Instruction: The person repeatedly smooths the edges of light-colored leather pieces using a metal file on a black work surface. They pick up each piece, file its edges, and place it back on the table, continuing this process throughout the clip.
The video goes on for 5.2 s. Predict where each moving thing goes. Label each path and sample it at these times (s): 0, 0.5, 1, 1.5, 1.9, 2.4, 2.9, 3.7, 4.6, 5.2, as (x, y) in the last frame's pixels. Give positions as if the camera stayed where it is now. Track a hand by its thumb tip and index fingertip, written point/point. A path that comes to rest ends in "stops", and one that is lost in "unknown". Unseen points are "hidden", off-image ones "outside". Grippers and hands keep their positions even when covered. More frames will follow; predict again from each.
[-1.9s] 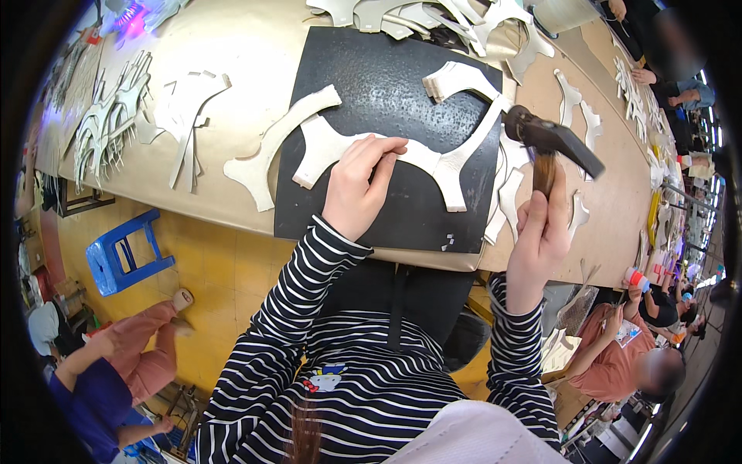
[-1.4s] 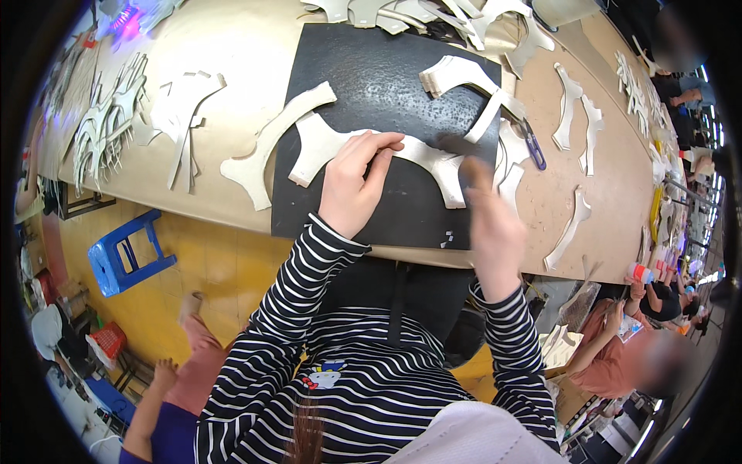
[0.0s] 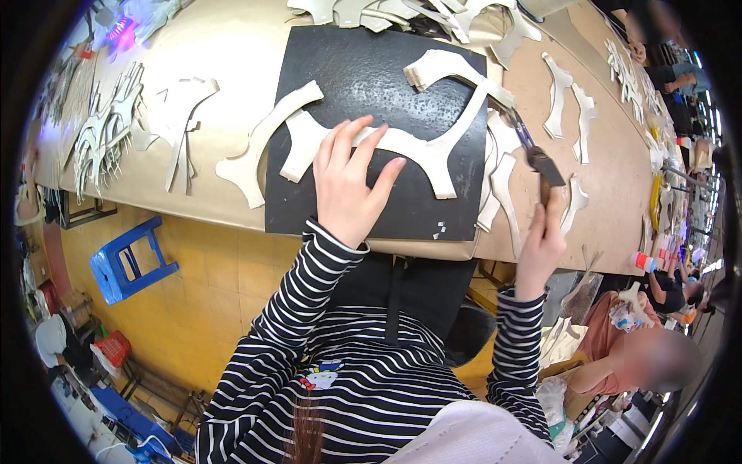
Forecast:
wooden-handled hammer: (545, 191) (554, 219) stops
purple thread snips: (521, 130) (524, 136) (531, 146) (514, 131) (530, 159) (501, 272) (500, 289) (489, 296) (483, 290) (529, 200)
joined branching cream leather piece: (408, 145) (432, 178) (477, 245) (399, 175) (412, 175) (469, 251) (479, 273) (475, 279) (472, 274) (457, 215)
left hand: (397, 160)/(386, 132) (430, 187)/(426, 177) (468, 250)/(469, 245) (414, 212)/(381, 168) (425, 205)/(413, 185) (492, 281)/(490, 259) (501, 301)/(502, 280) (498, 313)/(499, 291) (494, 305)/(496, 285) (478, 264)/(471, 205)
right hand: (536, 211)/(549, 189) (517, 136)/(523, 121) (522, 161)/(528, 151) (502, 134)/(514, 125) (523, 156)/(517, 156) (503, 272)/(478, 267) (497, 306)/(480, 298) (499, 309)/(475, 305) (498, 308)/(475, 301) (542, 206)/(552, 193)

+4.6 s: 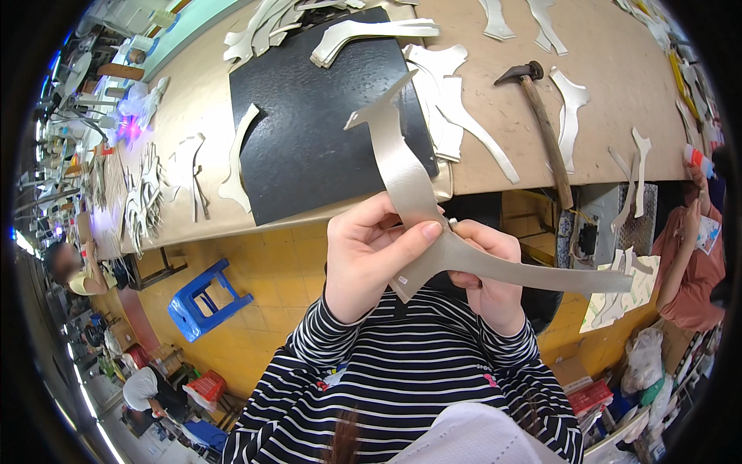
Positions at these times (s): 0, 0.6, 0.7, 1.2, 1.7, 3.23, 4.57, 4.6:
purple thread snips: (449, 223) (508, 116) (517, 124) stops
joined branching cream leather piece: (420, 206) (398, 151) (396, 148) (395, 165) (379, 169) (283, 6) stops
curved Y-shaped cream leather piece: (236, 154) (236, 154) (236, 154) (236, 154) (236, 154) (278, 123) (275, 102) (277, 100)
bunch of cream leather pieces: (617, 290) (617, 290) (617, 290) (617, 290) (617, 290) (617, 290) (615, 269) (617, 266)
left hand: (432, 230)/(431, 207) (381, 186)/(362, 134) (380, 186)/(348, 130) (365, 193)/(350, 150) (346, 199)/(342, 172) (252, 131)/(263, 110) (268, 113)/(273, 89) (269, 113)/(273, 89)
right hand: (457, 237)/(430, 235) (514, 113)/(523, 95) (504, 120)/(505, 100) (405, 156)/(390, 149) (378, 164)/(362, 157) (634, 221)/(645, 216) (614, 282)/(633, 258) (614, 282)/(634, 256)

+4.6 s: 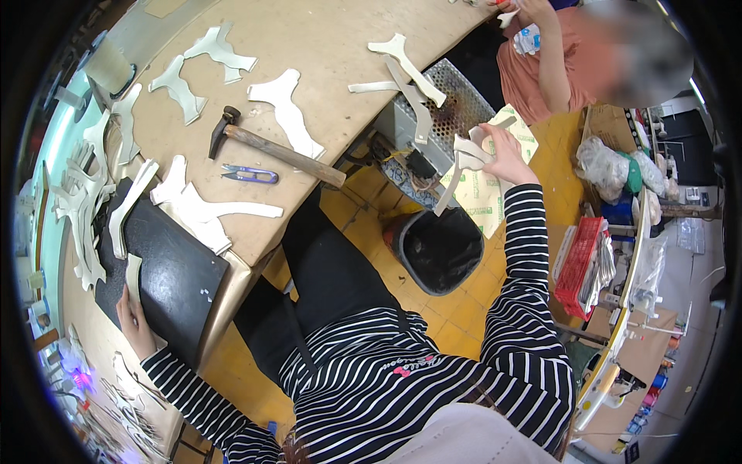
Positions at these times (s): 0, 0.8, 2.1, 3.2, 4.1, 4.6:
curved Y-shaped cream leather piece: (133, 290) (140, 305) hidden (144, 306) (169, 296) (171, 298)
bunch of cream leather pieces: (470, 157) (471, 159) (150, 347) (148, 369) stops
long-tailed cream and taupe leather piece: (211, 210) (211, 210) (211, 210) (227, 188) (196, 245) (214, 249)
left hand: (135, 304)/(124, 286) (437, 207)/(430, 201) (192, 372)/(172, 351) (156, 316)/(142, 309) (177, 285)/(160, 271) (178, 285)/(161, 274)
right hand: (487, 167)/(483, 130) (492, 178)/(502, 158) (165, 366)/(158, 336) (242, 195)/(238, 173) (189, 240)/(190, 232) (210, 245)/(213, 238)

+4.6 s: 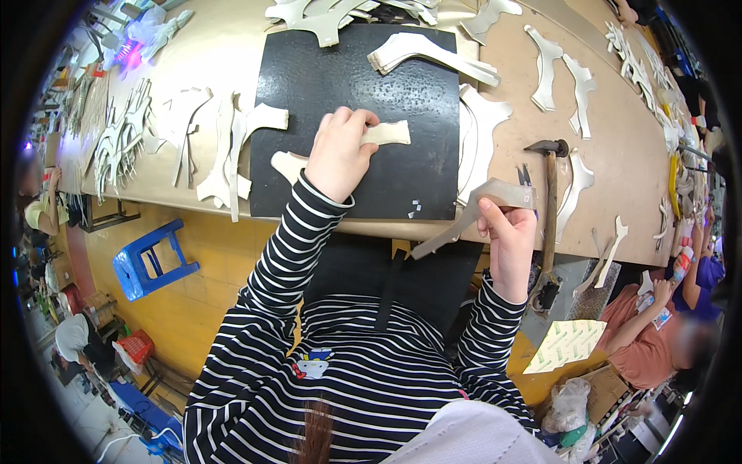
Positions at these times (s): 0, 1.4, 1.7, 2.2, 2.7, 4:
curved Y-shaped cream leather piece: (342, 142) (333, 122) (345, 128) hidden hidden (344, 129)
long-tailed cream and taupe leather piece: (478, 203) (431, 180) stops
left hand: (369, 148)/(373, 122) (395, 168)/(401, 150) (395, 168)/(404, 151) unknown
right hand: (483, 199)/(482, 194) (430, 175)/(435, 165) (429, 168)/(433, 159) (432, 179)/(438, 166) stops

